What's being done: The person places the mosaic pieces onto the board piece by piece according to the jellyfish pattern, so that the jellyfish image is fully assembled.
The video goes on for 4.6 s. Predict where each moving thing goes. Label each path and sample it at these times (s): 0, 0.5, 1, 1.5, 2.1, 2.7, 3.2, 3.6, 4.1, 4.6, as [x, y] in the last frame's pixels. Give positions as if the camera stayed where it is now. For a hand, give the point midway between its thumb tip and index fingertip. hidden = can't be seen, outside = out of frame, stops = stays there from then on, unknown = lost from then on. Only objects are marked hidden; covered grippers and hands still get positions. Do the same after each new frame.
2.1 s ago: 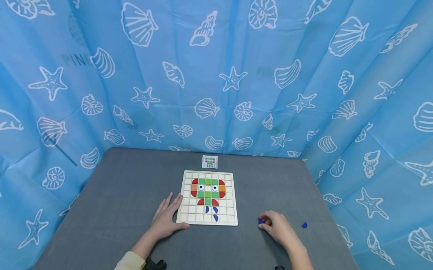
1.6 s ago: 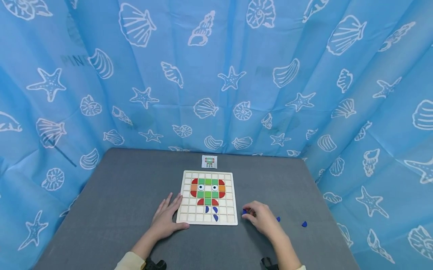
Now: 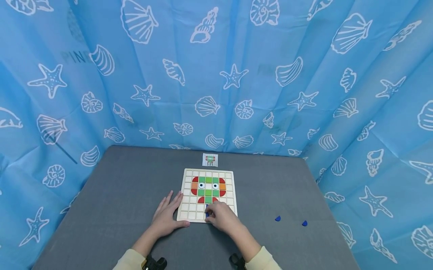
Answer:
blue semicircle mosaic piece: [278, 218] [278, 218] [278, 218] [278, 218] [278, 218] [279, 219] [274, 216] [262, 210] [244, 204] [228, 202]
right hand: [209, 217] [215, 213] [234, 211] [253, 211] [273, 214] [282, 220] [277, 218] [264, 211] [247, 205] [231, 204]

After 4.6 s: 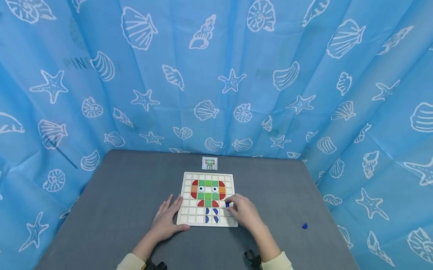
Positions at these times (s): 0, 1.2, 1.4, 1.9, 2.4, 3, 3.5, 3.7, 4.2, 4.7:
blue semicircle mosaic piece: [227, 205] [201, 208] [201, 208] [203, 207] [202, 207] [200, 210] stops
right hand: [230, 206] [204, 208] [203, 209] [204, 210] [203, 209] [227, 202] [257, 205] [269, 207] [294, 214] [292, 220]

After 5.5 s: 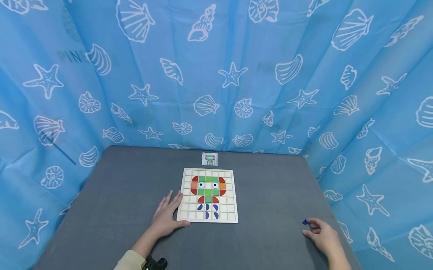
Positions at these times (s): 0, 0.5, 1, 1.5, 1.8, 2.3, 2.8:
blue semicircle mosaic piece: [305, 222] [304, 219] [289, 215] [259, 201] [243, 201] [222, 203] [205, 210]
right hand: [308, 225] [306, 220] [290, 215] [259, 202] [244, 201] [223, 204] [205, 212]

